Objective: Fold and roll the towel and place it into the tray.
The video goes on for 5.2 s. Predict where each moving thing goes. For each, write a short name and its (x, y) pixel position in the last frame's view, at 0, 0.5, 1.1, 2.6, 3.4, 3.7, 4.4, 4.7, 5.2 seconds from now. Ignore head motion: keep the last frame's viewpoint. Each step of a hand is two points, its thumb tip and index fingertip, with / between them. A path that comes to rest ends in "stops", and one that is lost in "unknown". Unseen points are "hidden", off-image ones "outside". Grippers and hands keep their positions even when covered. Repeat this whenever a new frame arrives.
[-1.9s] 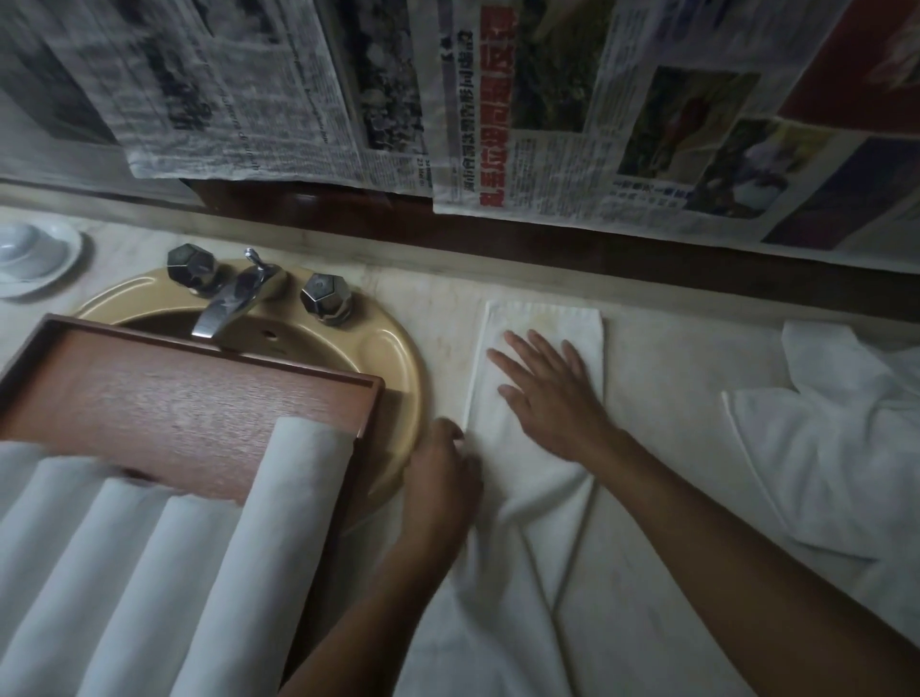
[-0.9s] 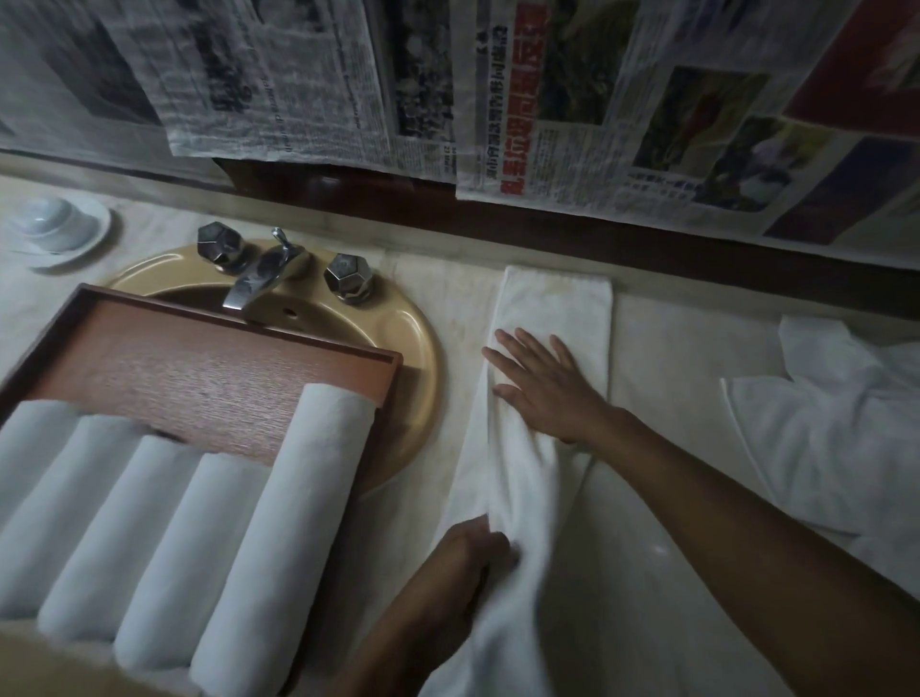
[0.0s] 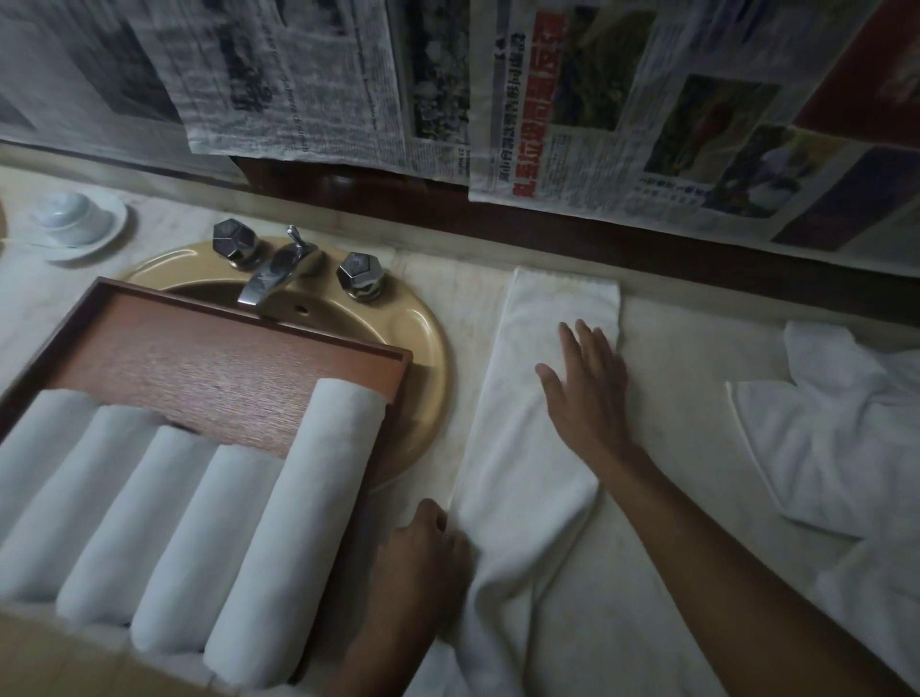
white hand towel: (529, 467) (523, 491) (520, 508) (515, 591) (515, 627) (527, 591) (542, 557) (541, 546) (530, 522)
left hand: (457, 528)/(439, 533) (469, 621)/(445, 643) (455, 615)/(436, 621) outside outside outside (507, 653)/(508, 573) (478, 609)/(473, 533) (509, 512)/(508, 459)
right hand: (545, 366)/(563, 329) (507, 441)/(501, 398) (489, 498)/(491, 440) outside outside outside (545, 630)/(567, 569) (584, 583)/(609, 531) (543, 504)/(556, 456)

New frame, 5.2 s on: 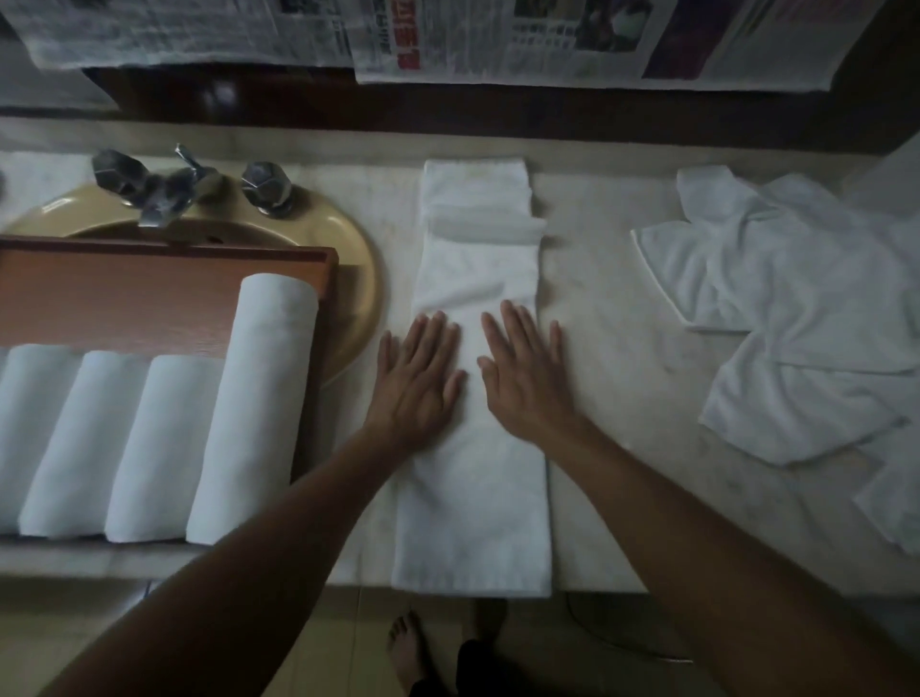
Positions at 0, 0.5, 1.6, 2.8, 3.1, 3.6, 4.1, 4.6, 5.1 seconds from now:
white hand towel: (474, 374) (472, 357) (476, 402) (480, 417) stops
left hand: (457, 376)/(449, 334) (452, 426)/(447, 376) (393, 595)/(420, 582) (377, 627)/(414, 603) (377, 609)/(409, 592) (402, 570)/(415, 554) (411, 549)/(425, 555) (403, 592)/(424, 562) (398, 554)/(409, 536)
right hand: (485, 361)/(492, 321) (483, 407)/(485, 362) (538, 594)/(514, 565) (522, 590)/(496, 564) (531, 594)/(503, 566) (521, 556)/(508, 550) (531, 571)/(499, 558) (534, 583)/(494, 547) (526, 540)/(509, 525)

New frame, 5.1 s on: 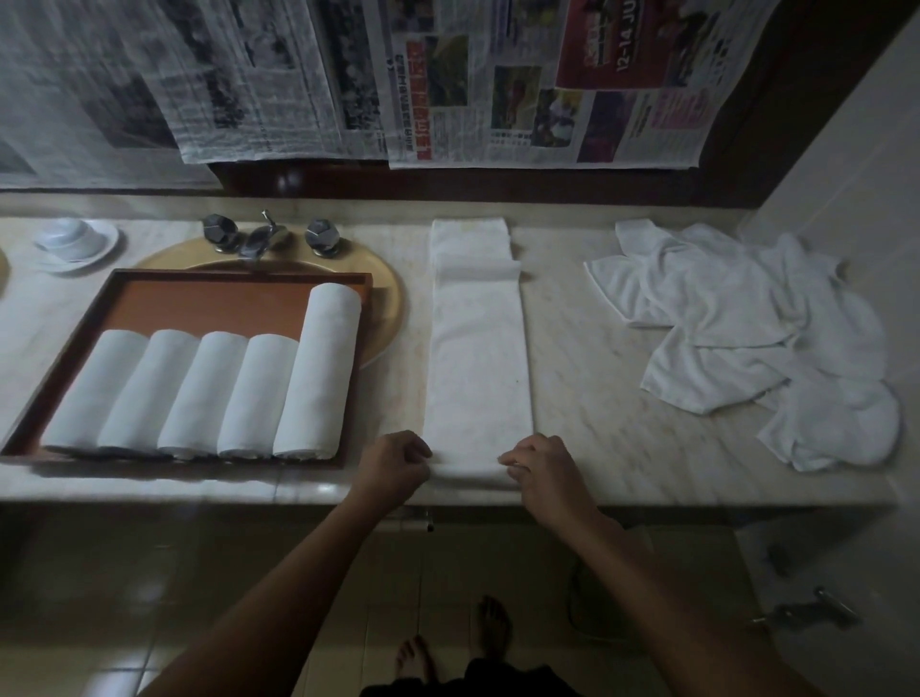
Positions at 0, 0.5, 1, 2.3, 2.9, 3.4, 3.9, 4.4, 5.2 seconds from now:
white hand towel: (479, 359) (479, 359) (479, 361) (480, 359) (479, 356) (478, 360) (479, 357) (477, 350) (476, 378)
left hand: (421, 471)/(429, 458) (449, 506)/(466, 464) (415, 507)/(452, 464) (438, 461)/(430, 458) (436, 473)/(459, 428) (441, 472)/(448, 453) (439, 448)/(434, 449) (454, 473)/(467, 418) (438, 488)/(443, 459)
right hand: (515, 465)/(502, 456) (502, 493)/(488, 463) (523, 508)/(493, 478) (519, 490)/(496, 459) (527, 494)/(503, 441) (524, 466)/(510, 456) (514, 490)/(495, 454) (506, 469)/(492, 411) (520, 483)/(513, 455)

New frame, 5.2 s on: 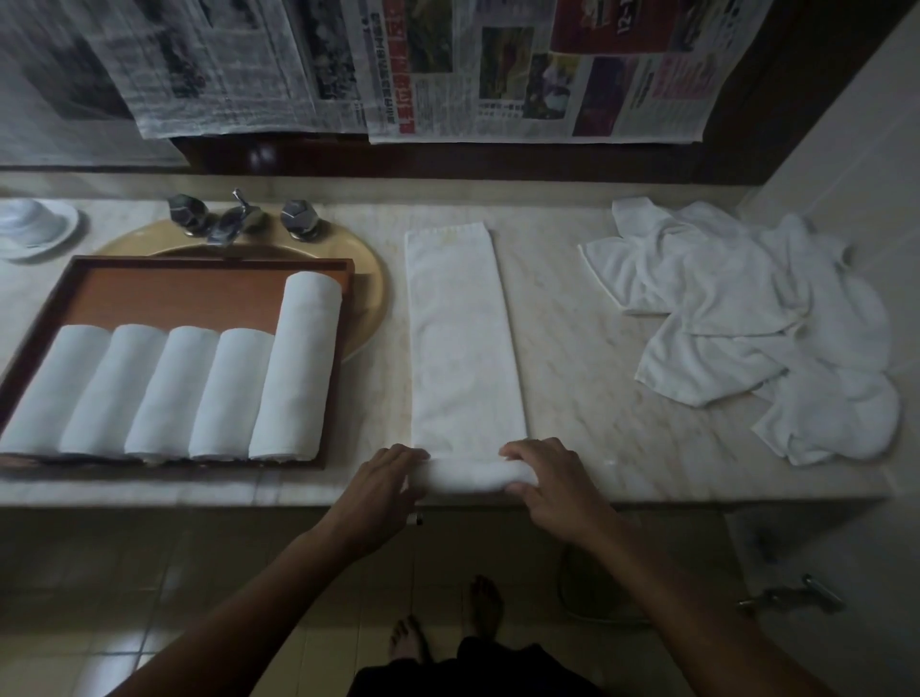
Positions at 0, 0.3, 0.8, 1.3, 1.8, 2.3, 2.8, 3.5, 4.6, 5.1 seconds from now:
white hand towel: (463, 374) (463, 370) (462, 363) (467, 379) (472, 394) (474, 390) (472, 381) (469, 393) (471, 418) (470, 409)
left hand: (424, 489)/(429, 459) (422, 467)/(420, 457) (439, 488)/(453, 431) (431, 479)/(442, 437) (439, 468)/(435, 459) (442, 456)/(431, 434) (451, 472)/(455, 425) (450, 451)/(445, 453) (436, 497)/(443, 458) (447, 440)/(441, 443)
right hand: (509, 483)/(502, 454) (515, 481)/(501, 451) (498, 490)/(476, 427) (491, 476)/(485, 436) (497, 486)/(495, 456) (502, 523)/(476, 454) (490, 479)/(474, 425) (503, 489)/(484, 449) (483, 501)/(489, 462) (487, 462)/(486, 437)

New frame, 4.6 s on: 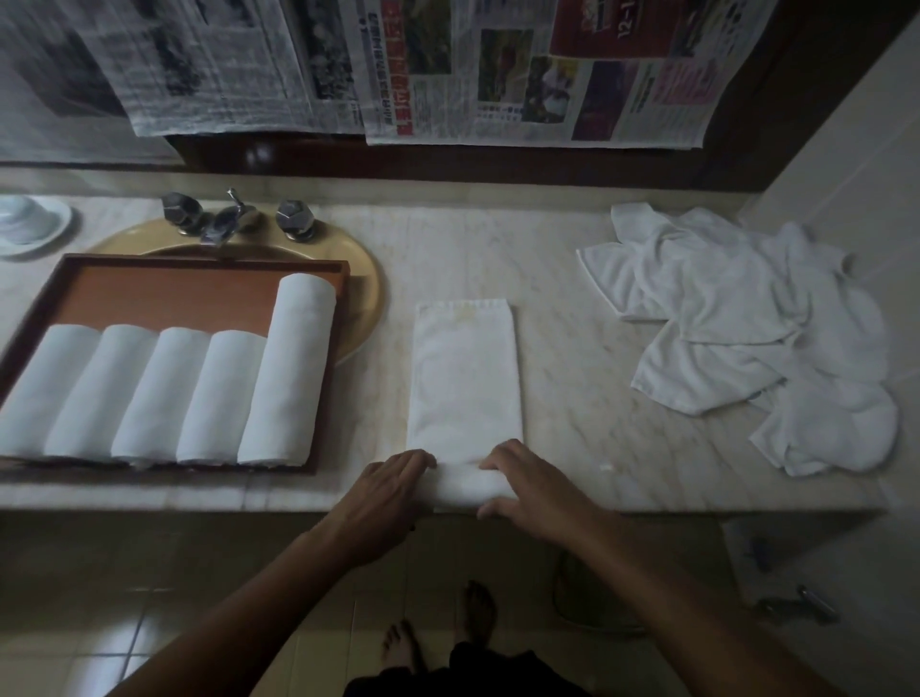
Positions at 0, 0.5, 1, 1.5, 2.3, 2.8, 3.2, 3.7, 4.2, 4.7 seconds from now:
white hand towel: (464, 424) (464, 415) (463, 405) (462, 434) (459, 421) (461, 437) (460, 432) (458, 424) (462, 474) (459, 454)
left hand: (428, 505)/(436, 465) (440, 447)/(434, 450) (431, 485)/(445, 422) (433, 501)/(444, 450) (429, 499)/(442, 425) (445, 472)/(436, 454) (448, 447)/(444, 444) (436, 479)/(431, 415) (441, 504)/(441, 461) (447, 471)/(443, 432)
right hand: (476, 509)/(482, 469) (480, 469)/(479, 444) (482, 477)/(467, 413) (479, 501)/(475, 449) (494, 513)/(466, 444) (468, 473)/(464, 442) (483, 490)/(466, 450) (486, 471)/(464, 406) (478, 503)/(476, 457) (484, 509)/(470, 445)

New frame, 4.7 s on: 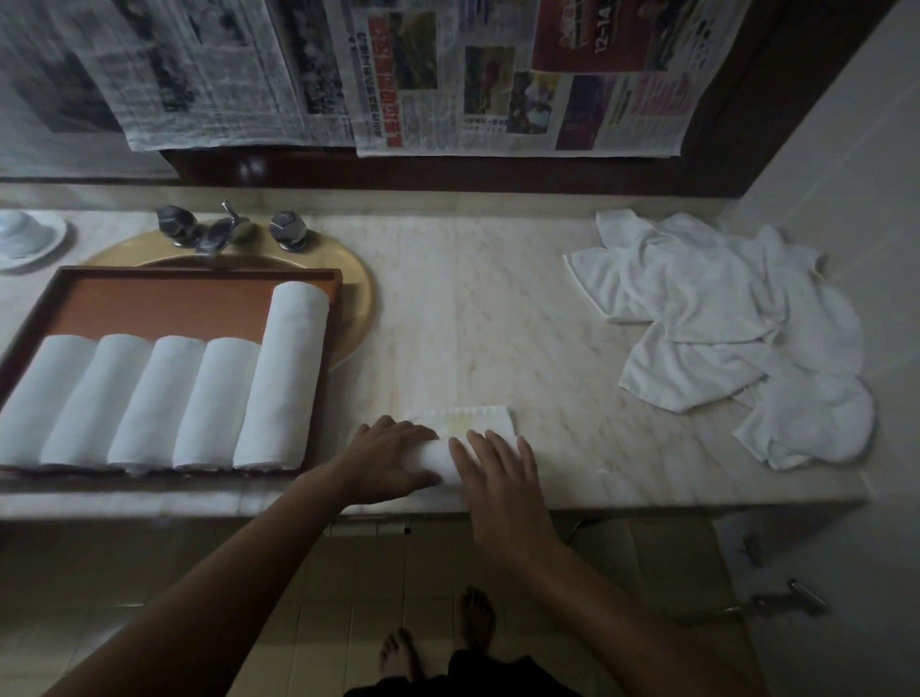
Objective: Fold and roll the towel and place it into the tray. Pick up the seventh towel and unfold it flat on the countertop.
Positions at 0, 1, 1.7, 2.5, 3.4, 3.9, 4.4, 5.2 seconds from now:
white hand towel: (451, 454) (439, 422) (381, 387) outside outside outside outside hidden
left hand: (440, 471)/(435, 434) (419, 409)/(400, 418) (355, 369)/(342, 354) outside outside outside (80, 353)/(90, 342) (516, 351)/(528, 348)
right hand: (477, 508)/(462, 445) (476, 461)/(445, 387) (407, 372)/(454, 333) outside/(20, 283) outside outside (214, 354)/(211, 341) (619, 389)/(618, 371)

